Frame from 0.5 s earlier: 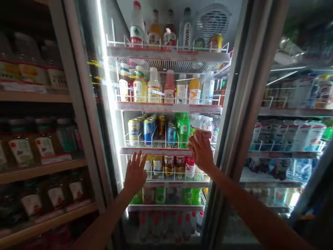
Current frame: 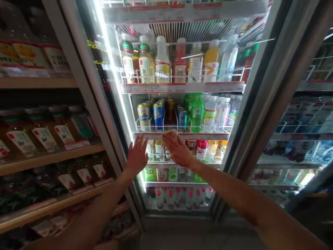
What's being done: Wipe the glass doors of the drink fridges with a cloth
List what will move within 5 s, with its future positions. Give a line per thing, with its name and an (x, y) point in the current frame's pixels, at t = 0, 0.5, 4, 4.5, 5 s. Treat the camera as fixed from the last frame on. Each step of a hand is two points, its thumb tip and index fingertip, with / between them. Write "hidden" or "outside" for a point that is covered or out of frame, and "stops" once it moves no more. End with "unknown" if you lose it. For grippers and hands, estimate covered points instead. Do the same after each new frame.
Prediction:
light-colored cleaning cloth: (171, 137) (142, 147) hidden hidden (187, 79)
left hand: (144, 153)/(147, 140) (128, 153)/(127, 139) unknown
right hand: (171, 149)/(162, 140) (144, 155)/(134, 148) unknown

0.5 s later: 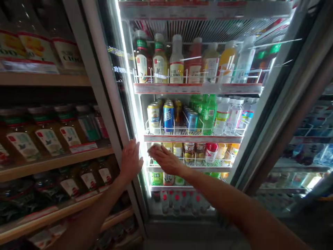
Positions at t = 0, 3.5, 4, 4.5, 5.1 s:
light-colored cleaning cloth: (155, 149) hidden hidden (217, 77) (145, 123)

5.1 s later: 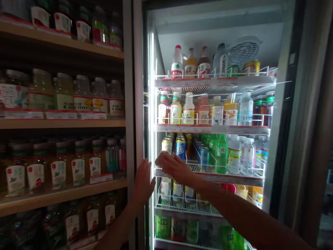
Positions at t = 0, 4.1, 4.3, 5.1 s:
light-colored cleaning cloth: (163, 159) hidden (210, 140) (173, 162)

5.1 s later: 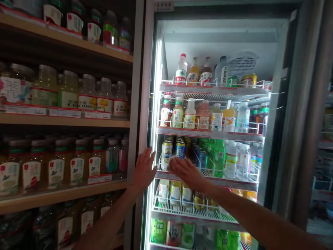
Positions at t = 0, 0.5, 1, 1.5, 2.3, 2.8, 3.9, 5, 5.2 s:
light-colored cleaning cloth: (175, 165) (175, 185) (189, 161) (230, 140) (274, 161) (238, 151) (168, 131) (227, 120) (207, 105)
left hand: (154, 165)/(156, 153) (153, 178)/(157, 165) (164, 179)/(169, 167) (188, 174)/(191, 162) (223, 188)/(227, 174) (204, 191)/(209, 177) (180, 134)/(177, 124) (226, 126)/(232, 117) (220, 112)/(221, 102)
right hand: (183, 167)/(171, 161) (182, 182)/(171, 177) (194, 171)/(185, 163) (226, 159)/(220, 149) (268, 177)/(268, 166) (234, 170)/(229, 159) (235, 158)/(238, 147) (245, 139)/(254, 127) (259, 138)/(271, 126)

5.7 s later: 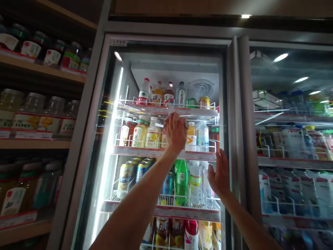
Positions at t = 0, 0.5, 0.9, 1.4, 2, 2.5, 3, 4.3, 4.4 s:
light-colored cleaning cloth: (175, 122) (186, 144) (153, 161) (150, 189) (99, 180) (135, 185) (184, 199) (199, 233) (186, 195)
left hand: (190, 130)/(190, 123) (191, 151)/(193, 143) (158, 167)/(160, 158) (147, 193)/(152, 186) (116, 187)/(116, 177) (143, 198)/(146, 187) (185, 209)/(190, 200) (200, 234)/(207, 229) (191, 217)/(197, 210)
right hand: (210, 165)/(216, 153) (207, 174)/(212, 160) (190, 178)/(191, 164) (174, 193)/(170, 178) (172, 210)/(167, 193) (187, 208)/(185, 191) unknown

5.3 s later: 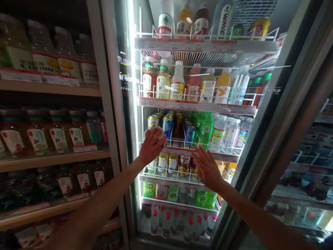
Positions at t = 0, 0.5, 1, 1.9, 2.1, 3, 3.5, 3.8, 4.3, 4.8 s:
light-colored cleaning cloth: (156, 135) (158, 149) (145, 139) (202, 138) (203, 171) (247, 144) (254, 124) (232, 144) (230, 129) (221, 151)
left hand: (163, 148)/(168, 143) (161, 152)/(166, 145) (146, 163)/(141, 149) (148, 178)/(153, 165) (171, 175)/(177, 163) (202, 171)/(210, 158) (191, 168)/(196, 154) (173, 168)/(176, 152) (157, 169)/(161, 153) (160, 169)/(164, 154)
right hand: (199, 166)/(191, 154) (180, 165)/(172, 154) (150, 156)/(142, 149) (196, 162)/(190, 152) (212, 175)/(202, 166) (241, 159)/(238, 146) (240, 149)/(240, 136) (230, 158)/(227, 146) (218, 152)/(218, 139) (218, 166)/(213, 155)

